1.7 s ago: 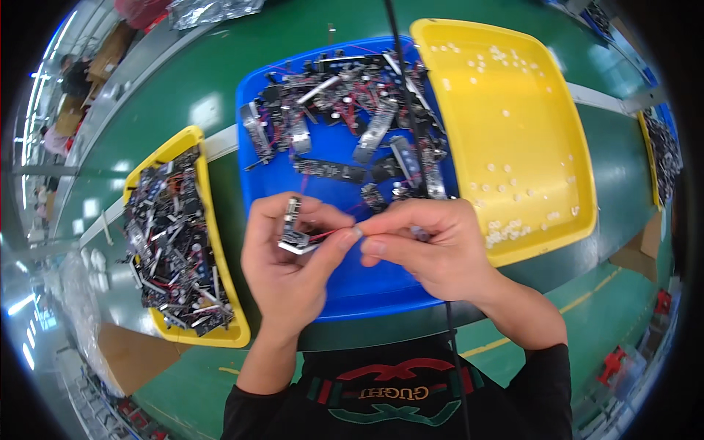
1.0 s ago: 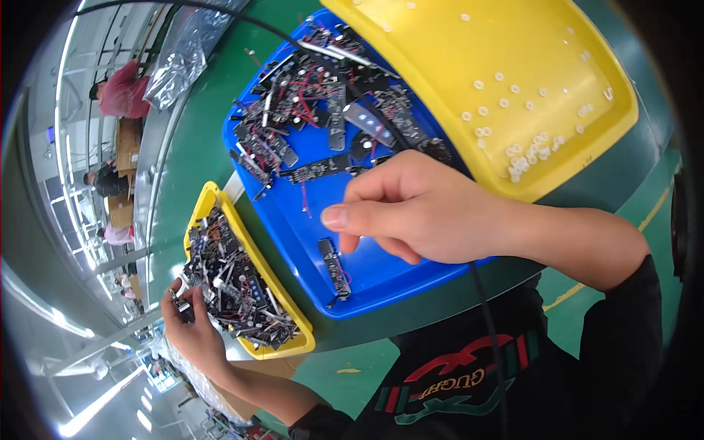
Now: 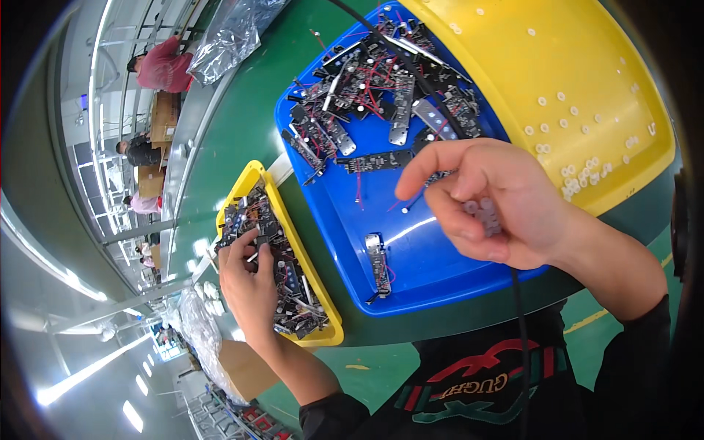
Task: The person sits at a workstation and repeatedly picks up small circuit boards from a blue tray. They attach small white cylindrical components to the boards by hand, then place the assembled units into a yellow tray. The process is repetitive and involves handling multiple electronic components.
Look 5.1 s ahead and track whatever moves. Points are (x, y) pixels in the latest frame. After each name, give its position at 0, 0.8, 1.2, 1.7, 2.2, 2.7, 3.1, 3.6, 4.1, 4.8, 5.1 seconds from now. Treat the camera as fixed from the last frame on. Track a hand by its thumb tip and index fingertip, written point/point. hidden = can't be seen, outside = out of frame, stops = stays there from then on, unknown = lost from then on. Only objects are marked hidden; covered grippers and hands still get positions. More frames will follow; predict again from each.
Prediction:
black circuit board with wires: (378, 265) (375, 262) (375, 228) (435, 251) (347, 247) (353, 232) (358, 228) (358, 227) (363, 231) (377, 228) (351, 240)
handful of small white caps: (483, 214) (469, 185) (473, 180) (472, 196) hidden hidden hidden hidden hidden hidden hidden
small white cap: hidden hidden hidden hidden hidden hidden (414, 192) (411, 203) (412, 214) (418, 216) (452, 218)
left hand: (264, 248)/(254, 234) (379, 261)/(369, 241) (394, 233)/(396, 226) (454, 223)/(432, 237) (408, 235)/(358, 225) (392, 220)/(372, 205) (373, 228)/(375, 193) (392, 223)/(389, 203) (403, 233)/(383, 194) (403, 232)/(387, 196) (396, 227)/(358, 206)
right hand: (465, 185)/(414, 200) (439, 143)/(403, 145) (443, 145)/(406, 132) (441, 164)/(404, 144) (433, 170)/(410, 190) (424, 223)/(406, 205) (427, 188)/(405, 186) (423, 200)/(403, 198) (422, 211)/(399, 207) (427, 226)/(405, 207) (471, 139)/(444, 133)

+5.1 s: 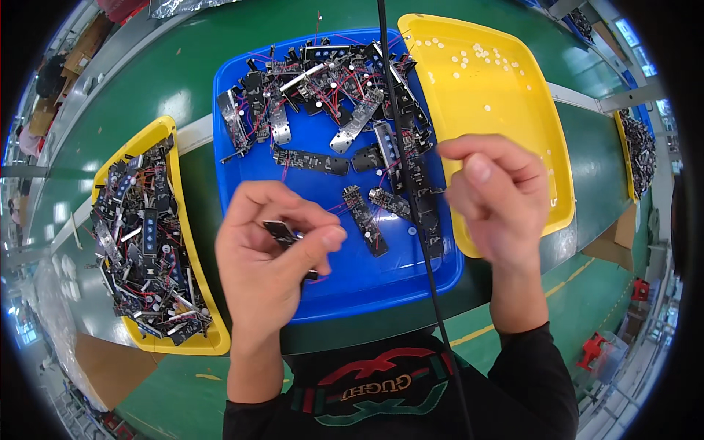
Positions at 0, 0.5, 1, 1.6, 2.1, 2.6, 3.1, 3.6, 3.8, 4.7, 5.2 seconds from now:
black circuit board with wires: (286, 236) (280, 264) (269, 268) (301, 295) (308, 302) (309, 305) (329, 313) (53, 277) (70, 218) hidden hidden
small white cap: (411, 231) hidden hidden (338, 281) (344, 280) (344, 276) (349, 278) (45, 294) hidden hidden hidden
left hand: (338, 231)/(299, 200) (290, 266)/(280, 223) (293, 273)/(279, 238) (324, 283)/(305, 269) (323, 282)/(297, 275) (325, 290)/(292, 278) (338, 302)/(290, 298) (66, 266)/(50, 277) (78, 219)/(67, 214) (330, 223)/(318, 192) (357, 228)/(343, 196)
right hand: (451, 171)/(427, 158) (436, 245)/(438, 241) (415, 244)/(413, 238) (351, 290)/(343, 277) (354, 289)/(348, 273) (351, 281)/(350, 263) (352, 283)/(357, 270) (457, 195)/(437, 187) (463, 196)/(457, 231) (466, 231)/(436, 214) (451, 231)/(426, 228)

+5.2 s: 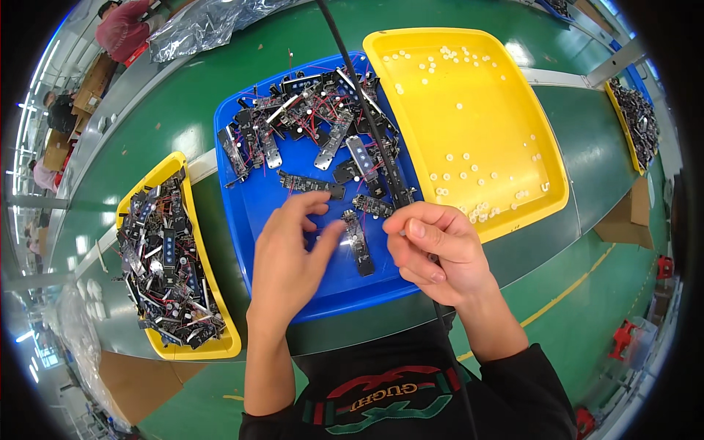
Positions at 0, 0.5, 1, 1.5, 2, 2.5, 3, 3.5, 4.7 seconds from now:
black circuit board with wires: (357, 242) (338, 260) (302, 228) (254, 201) (254, 218) (268, 233) (237, 244) (132, 331) hidden
black circuit board with wires: (374, 206) (374, 206) (374, 206) (374, 206) (374, 206) (374, 206) (374, 206) (374, 206) (309, 220)
handful of small white caps: hidden hidden hidden (379, 207) (368, 219) (364, 220) hidden hidden hidden
small white cap: hidden (367, 206) (357, 177) (335, 218) (325, 231) (322, 230) (276, 261) (155, 334) hidden
left hand: (345, 233)/(330, 206) (330, 250)/(324, 226) (283, 227)/(274, 200) (261, 221)/(260, 195) (268, 230)/(257, 209) (279, 238)/(260, 227) (251, 263)/(223, 247) (138, 335)/(132, 335) (313, 236)/(303, 203)
right hand: (419, 223)/(392, 222) (384, 202)/(353, 194) (371, 176)/(350, 168) (348, 218)/(334, 209) (335, 238)/(327, 222) (334, 234)/(332, 217) (344, 249)/(339, 233) (354, 234)/(349, 225) (367, 186)/(346, 177)

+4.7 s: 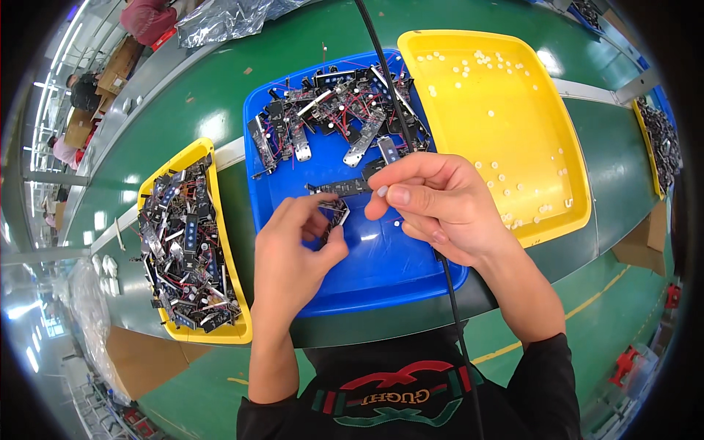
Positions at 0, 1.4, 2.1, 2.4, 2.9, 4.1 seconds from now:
black circuit board with wires: (334, 217) (313, 224) (323, 230) (326, 237) (335, 252) (155, 310)
small white cap: (383, 191) (358, 256) (358, 266) (359, 273) (377, 282) hidden
left hand: (337, 232)/(329, 199) (326, 244)/(339, 257) (342, 257)/(349, 260) (349, 263)/(351, 263) (369, 278)/(359, 267) (161, 327)/(158, 315)
right hand: (396, 189)/(375, 178) (368, 251)/(354, 245) (368, 260)/(355, 252) (369, 270)/(357, 258) (384, 279)/(389, 250) (410, 167)/(385, 155)

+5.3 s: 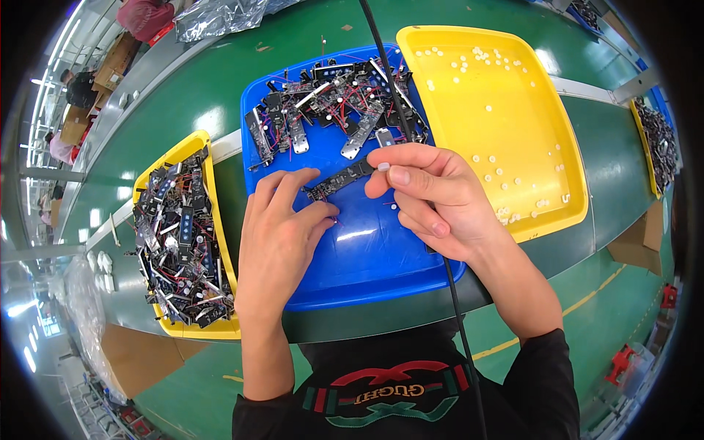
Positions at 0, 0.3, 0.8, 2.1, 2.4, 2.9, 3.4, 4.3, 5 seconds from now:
black circuit board with wires: (338, 181) (355, 225) (367, 255) (347, 252) (352, 264) (345, 269) (339, 266) (116, 323) hidden
handful of small white caps: hidden hidden (403, 196) (409, 209) (413, 220) (412, 227) (405, 235) hidden hidden
small white cap: (383, 167) (376, 184) (363, 209) (351, 231) (353, 238) (353, 234) (340, 231) hidden hidden
small white cap: hidden hidden hidden (400, 269) (400, 269) (400, 269) (400, 269) hidden (454, 159)
left hand: (327, 225)/(331, 209) (346, 223)/(343, 209) (352, 241)/(339, 224) (347, 241)/(335, 234) (350, 248)/(338, 233) (351, 248)/(342, 219) (338, 237)/(333, 216) (94, 305)/(92, 296) (106, 246)/(104, 239)
right hand: (401, 169)/(375, 157) (389, 185)/(369, 173) (371, 209)/(363, 201) (365, 229)/(358, 222) (365, 243)/(355, 230) (365, 243)/(354, 226) (362, 249)/(340, 226) (416, 261)/(408, 259) (459, 155)/(443, 154)

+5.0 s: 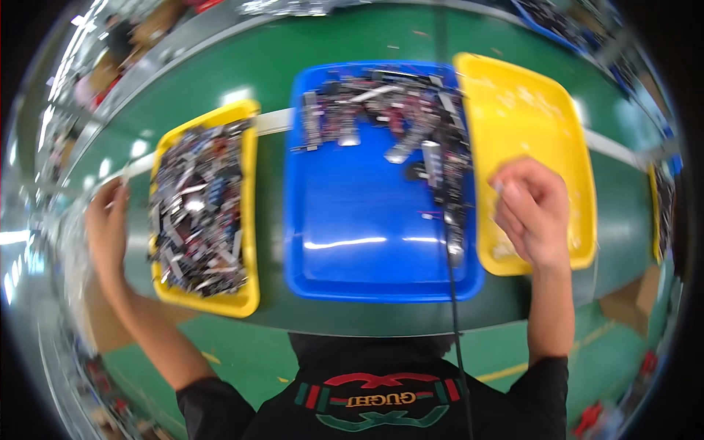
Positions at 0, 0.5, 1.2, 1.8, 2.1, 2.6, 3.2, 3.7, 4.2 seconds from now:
black circuit board with wires: hidden hidden (362, 135) (371, 168) (379, 188) (384, 198) stops
pile of black circuit boards: (383, 108) (409, 106) (382, 149) stops
small white cap: (498, 186) (519, 148) (519, 152) (444, 179) (415, 191) (421, 190) (415, 199) stops
left hand: (119, 192)/(118, 185) (411, 119)/(401, 73) (367, 144)/(359, 132) (389, 178)/(383, 161) (398, 193)/(384, 162) (400, 204)/(380, 170) (397, 216)/(377, 178) (400, 207)/(372, 182) (400, 207)/(373, 181)
right hand: (504, 183)/(489, 179) (531, 153)/(509, 148) (532, 157)/(514, 151) (462, 182)/(446, 175) (428, 195)/(419, 188) (427, 204)/(428, 189) (419, 216)/(424, 192) (421, 216)/(422, 193) (426, 216)/(426, 203)

